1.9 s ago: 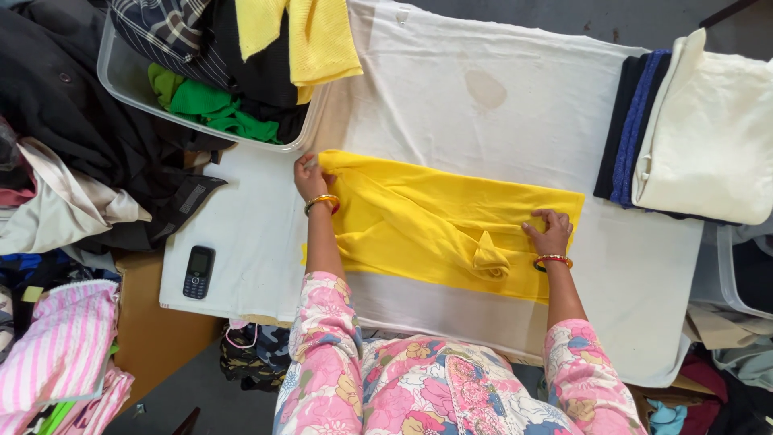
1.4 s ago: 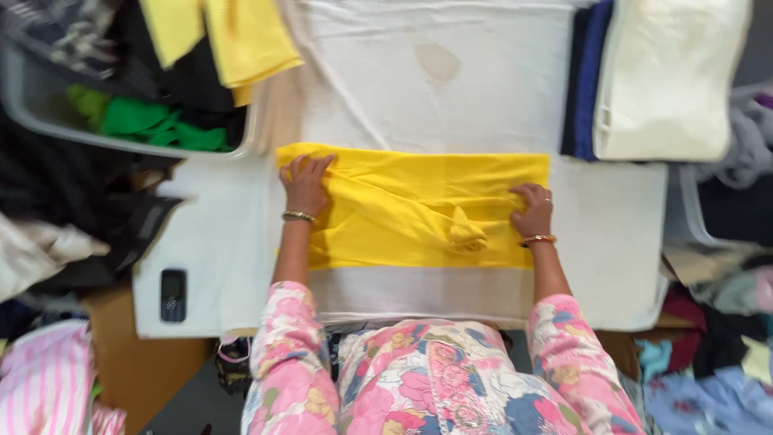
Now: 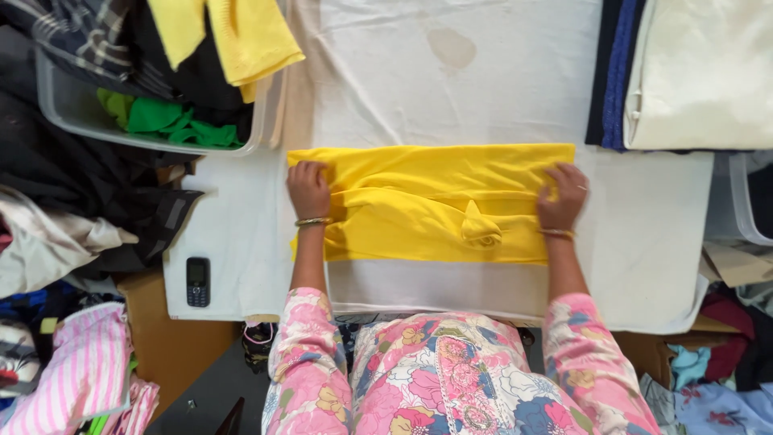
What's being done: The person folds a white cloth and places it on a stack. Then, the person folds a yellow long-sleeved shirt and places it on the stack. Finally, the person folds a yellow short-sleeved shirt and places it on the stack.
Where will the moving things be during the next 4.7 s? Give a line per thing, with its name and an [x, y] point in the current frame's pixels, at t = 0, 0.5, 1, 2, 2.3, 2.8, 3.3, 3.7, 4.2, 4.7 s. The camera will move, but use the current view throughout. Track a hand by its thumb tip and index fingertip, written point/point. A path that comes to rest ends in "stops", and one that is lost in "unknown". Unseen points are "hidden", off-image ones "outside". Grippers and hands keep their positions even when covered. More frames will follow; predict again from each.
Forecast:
bright yellow V-neck shirt: [432, 202] [420, 201] [423, 205] [423, 210] [423, 208] [424, 209] [426, 207] [421, 215] [421, 213] [429, 202]
left hand: [322, 176]/[326, 171] [325, 179]/[333, 158] [330, 206]/[329, 195] [331, 166]/[332, 158] [376, 200]/[375, 180] [364, 198]/[369, 194] [315, 169]/[317, 164] [424, 198]/[430, 177] [391, 191]/[384, 162] [334, 195]/[324, 175]
right hand: [547, 183]/[547, 170] [490, 198]/[501, 177] [570, 214]/[573, 206] [570, 178]/[573, 179] [553, 186]/[574, 167] [557, 181]/[578, 166] [556, 179]/[573, 162] [467, 205]/[477, 173] [516, 192]/[540, 163] [508, 199]/[522, 171]

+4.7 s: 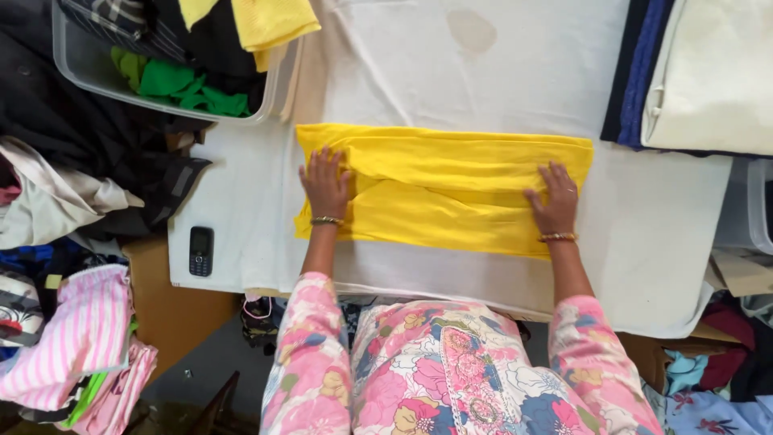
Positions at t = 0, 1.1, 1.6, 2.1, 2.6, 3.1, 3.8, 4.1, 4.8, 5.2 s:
bright yellow V-neck shirt: [442, 188] [435, 181] [407, 183] [416, 181] [420, 185] [426, 189] [422, 185] [412, 184] [388, 184] [387, 185]
left hand: [347, 174]/[339, 152] [309, 209]/[312, 201] [332, 195]/[331, 183] [351, 193]/[340, 189] [354, 186]/[346, 183] [426, 210]/[425, 180] [520, 185]/[535, 167] [471, 177]/[500, 172] [373, 181]/[400, 160] [309, 185]/[337, 159]
right hand: [522, 191]/[539, 164] [513, 214]/[520, 194] [522, 225]/[530, 202] [531, 225]/[540, 217] [536, 213]/[543, 206] [506, 219]/[520, 193] [537, 198]/[566, 170] [528, 190]/[535, 172] [385, 203]/[396, 160] [330, 199]/[339, 161]

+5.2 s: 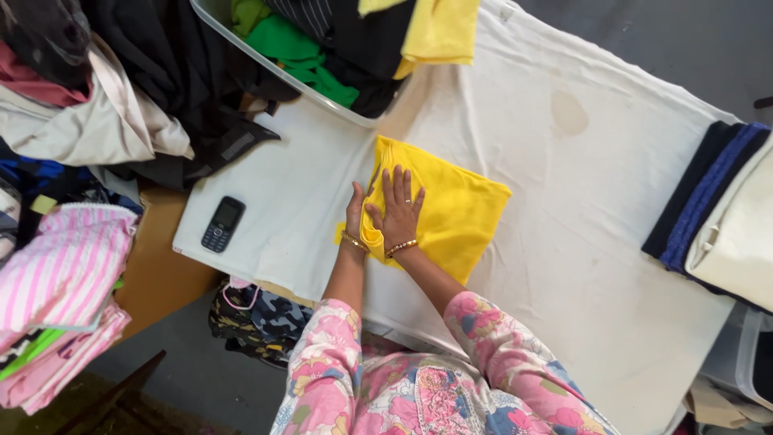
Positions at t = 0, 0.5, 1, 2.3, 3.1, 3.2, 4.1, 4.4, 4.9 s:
bright yellow V-neck shirt: [430, 211] [432, 205] [427, 203] [419, 200] [426, 210] [428, 210] [541, 173] [523, 205] [494, 216]
left hand: [354, 181]/[390, 168] [327, 191]/[348, 171] [372, 233]/[352, 226] [354, 213]/[350, 212] [358, 240]/[344, 227] [357, 240]/[345, 226] [453, 187]/[449, 178] [434, 244]/[446, 243] [427, 210]/[430, 210]
right hand: [364, 203]/[387, 170] [358, 208]/[374, 172] [395, 150]/[395, 121] [380, 232]/[364, 232] [393, 150]/[384, 128] [394, 146]/[390, 131] [625, 172]/[644, 153] [568, 286]/[569, 277] [548, 256]/[552, 246]

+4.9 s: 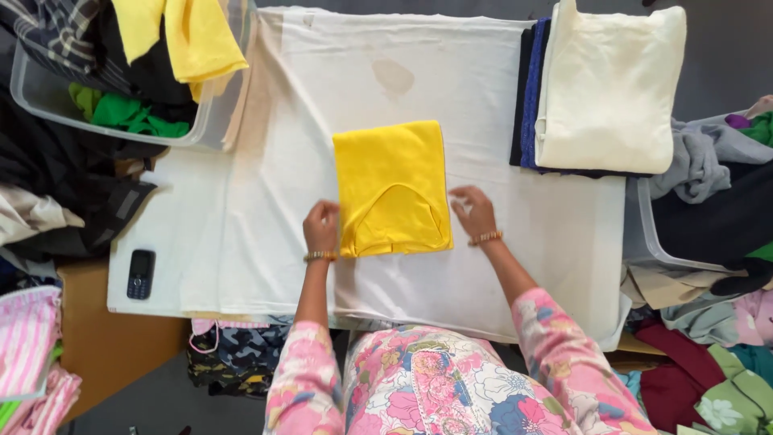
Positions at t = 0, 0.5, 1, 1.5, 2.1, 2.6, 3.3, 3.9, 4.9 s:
bright yellow V-neck shirt: [393, 188] [391, 191] [386, 185] [379, 177] [377, 184] [374, 185] [376, 188] stops
left hand: [332, 207]/[335, 207] [344, 143]/[330, 127] [381, 155]/[380, 129] [368, 206]/[364, 178] [363, 243]/[367, 226] [411, 227]/[417, 214] [411, 236]/[422, 223] [413, 233]/[422, 220] [380, 261]/[387, 250]
right hand: [454, 203]/[452, 193] [428, 130]/[440, 120] [390, 156]/[394, 127] [405, 202]/[412, 170] [420, 234]/[437, 222] [426, 224]/[434, 228] [434, 223]/[434, 215] [427, 224]/[434, 223] [442, 249]/[442, 242]

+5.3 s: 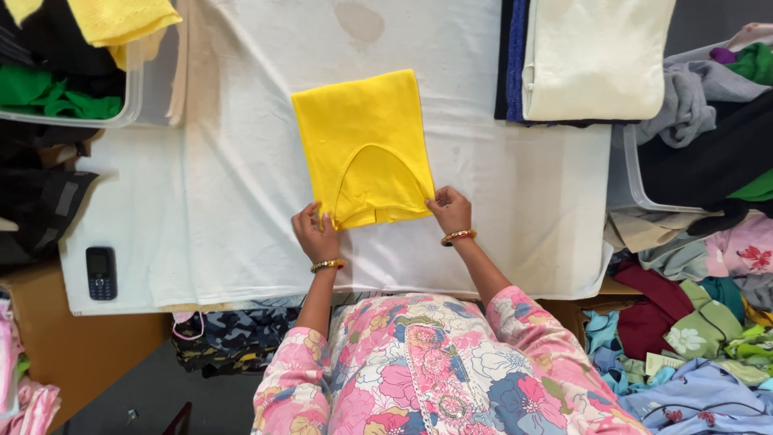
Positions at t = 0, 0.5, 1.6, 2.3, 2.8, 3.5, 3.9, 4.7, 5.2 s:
bright yellow V-neck shirt: [365, 150] [366, 154] [368, 143] [375, 125] [396, 158] [575, 224] [640, 144] [582, 23] [591, 58]
left hand: [327, 215]/[316, 204] [331, 219]/[320, 212] [434, 194]/[449, 190] [436, 167]/[440, 174] [429, 152]/[456, 150] [480, 216]/[502, 207] [563, 86]/[586, 65] [540, 72]/[524, 10] [526, 118]/[517, 79]
right hand: [427, 200]/[436, 200] [432, 201]/[436, 192] [424, 210]/[437, 205] [341, 221]/[344, 217] [386, 234]/[395, 224] [692, 215]/[726, 210] outside [635, 80]/[658, 57] [650, 118]/[666, 99]

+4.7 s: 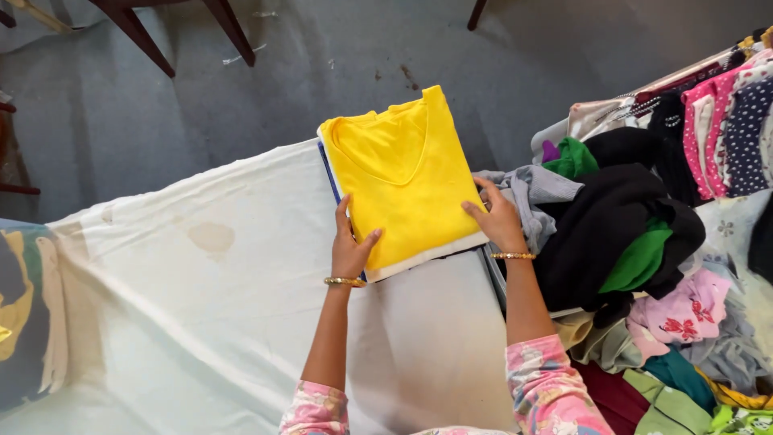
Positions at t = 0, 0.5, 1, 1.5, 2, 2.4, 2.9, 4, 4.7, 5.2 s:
bright yellow V-neck shirt: [402, 181] [414, 224] [414, 204] [419, 183] [416, 184] [412, 183] [409, 174] [394, 259] stops
pale yellow knit top: [4, 332] [4, 332] [4, 332] [4, 332] [4, 332] [4, 332] [4, 332] [4, 332] [90, 413] [248, 427]
left hand: [380, 230]/[346, 196] [380, 270]/[362, 243] [378, 236]/[358, 214] [363, 143]/[346, 133] [352, 145]/[346, 142] [344, 147]/[341, 146] [407, 161]/[392, 127] [85, 330]/[72, 330] outside [110, 367]/[39, 364]
right hand: [463, 205]/[474, 181] [479, 237]/[487, 217] [469, 209]/[483, 191] [444, 121]/[457, 99] [449, 127]/[462, 113] [447, 123]/[455, 106] [416, 152]/[426, 111] [378, 358]/[376, 332] [302, 387]/[299, 360] [312, 406]/[323, 362]

